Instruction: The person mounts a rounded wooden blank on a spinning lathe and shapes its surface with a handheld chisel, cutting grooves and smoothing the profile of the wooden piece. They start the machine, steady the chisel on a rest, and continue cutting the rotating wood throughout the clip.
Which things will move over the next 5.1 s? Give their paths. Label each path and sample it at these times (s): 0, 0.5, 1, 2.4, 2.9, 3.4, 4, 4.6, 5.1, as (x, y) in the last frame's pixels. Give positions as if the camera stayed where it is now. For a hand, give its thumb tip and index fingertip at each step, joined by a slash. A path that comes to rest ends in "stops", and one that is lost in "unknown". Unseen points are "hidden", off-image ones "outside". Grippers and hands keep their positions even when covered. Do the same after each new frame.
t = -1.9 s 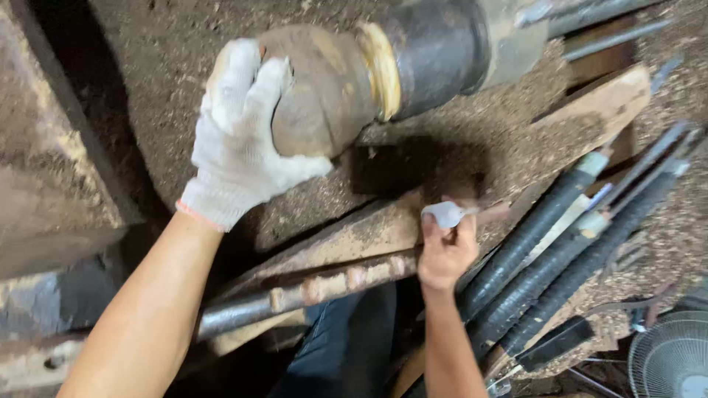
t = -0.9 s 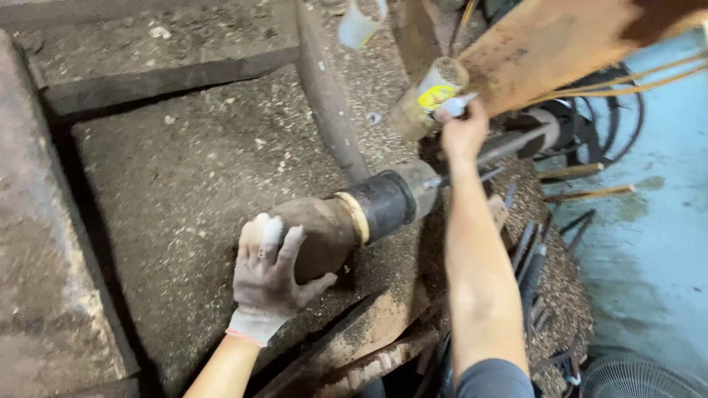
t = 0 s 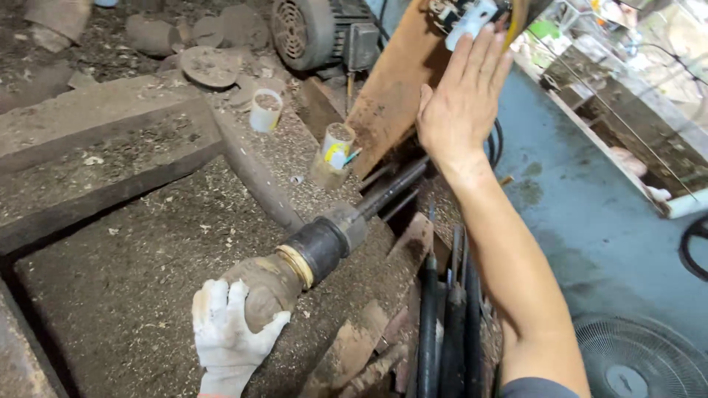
long chisel with black-wrapped handle: (428, 310) (428, 310) (428, 310) (428, 310) (488, 322) outside outside outside outside
notched metal tool rest bar: (371, 374) (371, 374) (371, 374) (371, 374) (371, 374) (371, 374) outside outside outside
rounded wooden blank: (261, 290) (258, 290) (245, 292) (262, 279) stops
left hand: (286, 314)/(246, 287) (283, 315)/(242, 288) (281, 325)/(240, 303) unknown
right hand: (422, 90)/(472, 33) (462, 85)/(479, 39) (448, 128)/(452, 115) outside/(422, 369) (481, 386)/(485, 354) outside outside outside outside

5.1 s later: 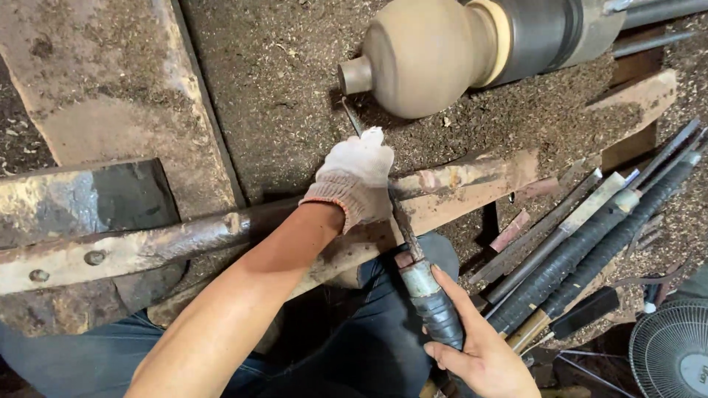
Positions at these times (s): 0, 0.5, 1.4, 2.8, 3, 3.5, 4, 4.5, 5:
long chisel with black-wrapped handle: (434, 307) (431, 308) (420, 312) hidden (373, 338) (394, 346) (400, 352) (409, 355) (406, 356)
notched metal tool rest bar: (243, 224) (243, 224) (243, 224) (468, 209) (289, 220) (246, 243) stops
left hand: (381, 202)/(379, 173) (381, 199)/(381, 171) (383, 199)/(386, 171) (397, 209)/(419, 186) (399, 202)/(396, 185) (386, 222)/(397, 202) (384, 224)/(394, 204) (391, 222)/(394, 205) (391, 223)/(395, 202)
right hand: (429, 356)/(432, 270) (424, 352)/(431, 268) (408, 354)/(426, 275) unknown

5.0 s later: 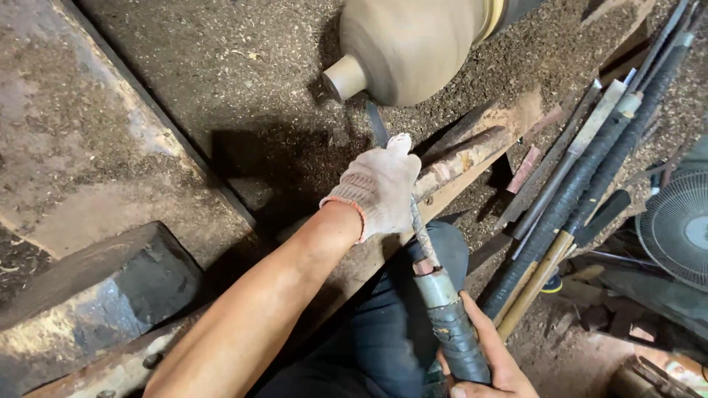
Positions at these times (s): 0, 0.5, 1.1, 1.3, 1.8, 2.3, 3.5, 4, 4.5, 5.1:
long chisel with black-wrapped handle: (449, 321) (451, 316) (458, 311) (458, 307) (453, 306) (454, 314) (457, 320) (477, 303) (475, 305) (461, 319)
notched metal tool rest bar: (199, 323) (199, 323) (199, 323) (199, 323) (199, 323) (199, 323) (493, 181) (328, 283) (323, 293) (323, 293)
left hand: (403, 203)/(401, 180) (401, 208)/(396, 181) (403, 207)/(397, 186) (400, 207)/(393, 186) (398, 213)/(393, 183) (406, 203)/(400, 182) (429, 191)/(454, 153) (437, 209)/(433, 195) (438, 214)/(431, 195) (437, 207)/(436, 191)
right hand: (452, 394)/(463, 300) (454, 387)/(465, 295) (470, 378)/(469, 287) (471, 375)/(464, 283) (475, 373)/(460, 284) (467, 389)/(465, 300) (458, 377)/(462, 299) (490, 360)/(485, 279) (488, 370)/(478, 288) (456, 386)/(464, 304)

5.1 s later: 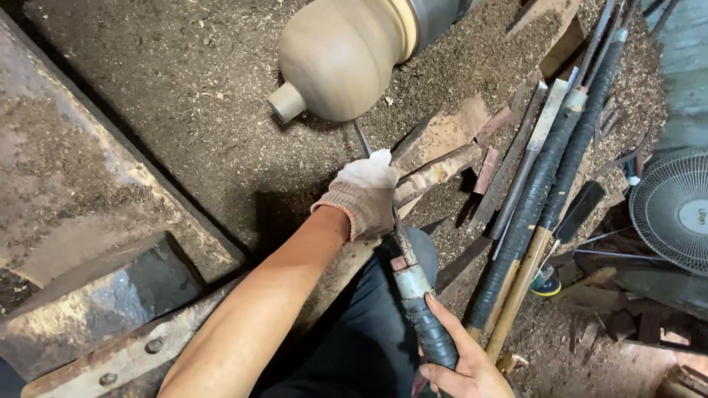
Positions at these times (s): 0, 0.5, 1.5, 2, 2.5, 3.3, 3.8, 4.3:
long chisel with black-wrapped handle: (425, 313) (432, 306) (436, 306) (419, 298) (507, 273) (607, 316) (528, 288) (541, 254)
notched metal tool rest bar: (232, 290) (232, 290) (232, 290) (232, 290) (232, 290) (294, 233) (315, 282) (301, 275)
left hand: (381, 209)/(380, 195) (377, 210)/(373, 195) (384, 212)/(380, 193) (397, 198)/(393, 180) (335, 98)/(286, 29) (283, 268)/(259, 252) (404, 263)/(393, 226) (431, 186)/(430, 152)
right hand: (424, 378)/(427, 299) (439, 372)/(433, 295) (442, 367)/(437, 296) (416, 359)/(423, 286) (491, 334)/(513, 267) (613, 358)/(599, 290) (546, 314)/(526, 263) (574, 299)/(527, 231)

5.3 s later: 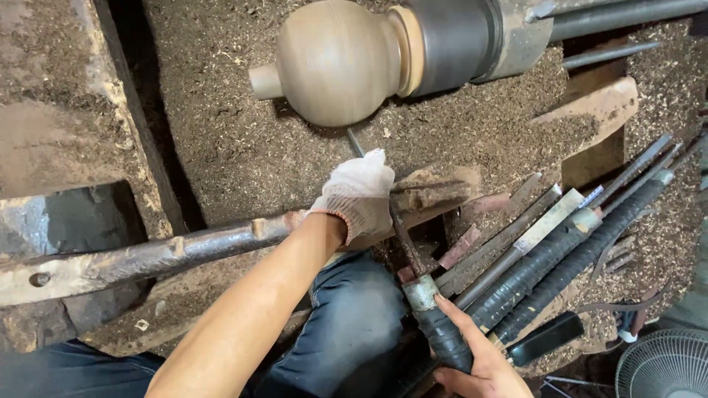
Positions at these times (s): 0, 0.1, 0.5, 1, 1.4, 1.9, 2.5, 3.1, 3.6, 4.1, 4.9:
long chisel with black-wrapped handle: (435, 322) (433, 324) (414, 326) (432, 319) (448, 313) (426, 323) (401, 320) (393, 320) (417, 319) (406, 320) (413, 339)
notched metal tool rest bar: (221, 241) (221, 241) (221, 241) (221, 241) (221, 241) (221, 241) (221, 241) (221, 241) (221, 241) (221, 241) (183, 236)
left hand: (376, 212)/(377, 194) (375, 212)/(377, 193) (375, 212)/(380, 187) (375, 221)/(373, 179) (380, 221)/(372, 180) (375, 213)/(378, 187) (365, 218)/(371, 182) (350, 215)/(357, 188) (361, 217)/(357, 187) (358, 221)/(359, 184) (334, 221)/(337, 186)
right hand: (438, 381)/(433, 301) (434, 384)/(431, 300) (404, 383)/(415, 305) (433, 374)/(429, 298) (455, 367)/(445, 291) (425, 381)/(423, 304) (389, 378)/(403, 299) (385, 377)/(393, 296) (424, 375)/(420, 301) (403, 380)/(405, 301) (398, 383)/(433, 310)

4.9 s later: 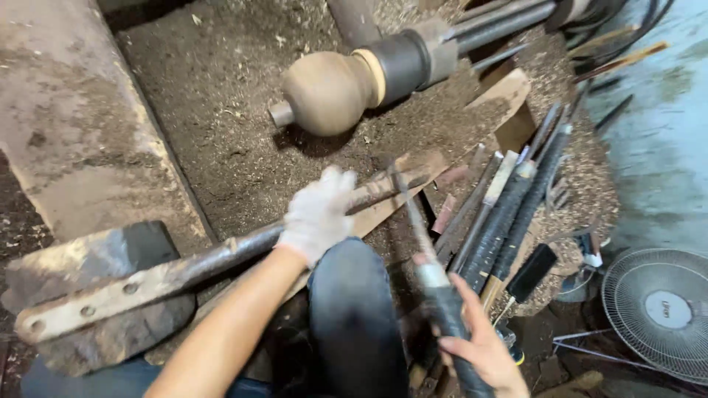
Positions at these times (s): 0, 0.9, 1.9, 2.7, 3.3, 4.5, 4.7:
long chisel with black-wrapped handle: (445, 305) (485, 301) (508, 262) (498, 244) (487, 251) stops
notched metal tool rest bar: (232, 251) (291, 218) (254, 244) (259, 252) stops
rounded wooden blank: (325, 93) (331, 70) (311, 98) stops
left hand: (354, 212)/(351, 183) (367, 107)/(329, 25) (404, 173)/(413, 155) (391, 174)/(390, 166) (390, 176)/(390, 168) (385, 197)/(384, 179) (387, 193)/(384, 175)
right hand: (443, 344)/(455, 277) (495, 323)/(483, 271) (517, 289)/(478, 233) (516, 276)/(472, 214) (498, 286)/(465, 219) (502, 285)/(466, 223) (504, 280)/(463, 219)

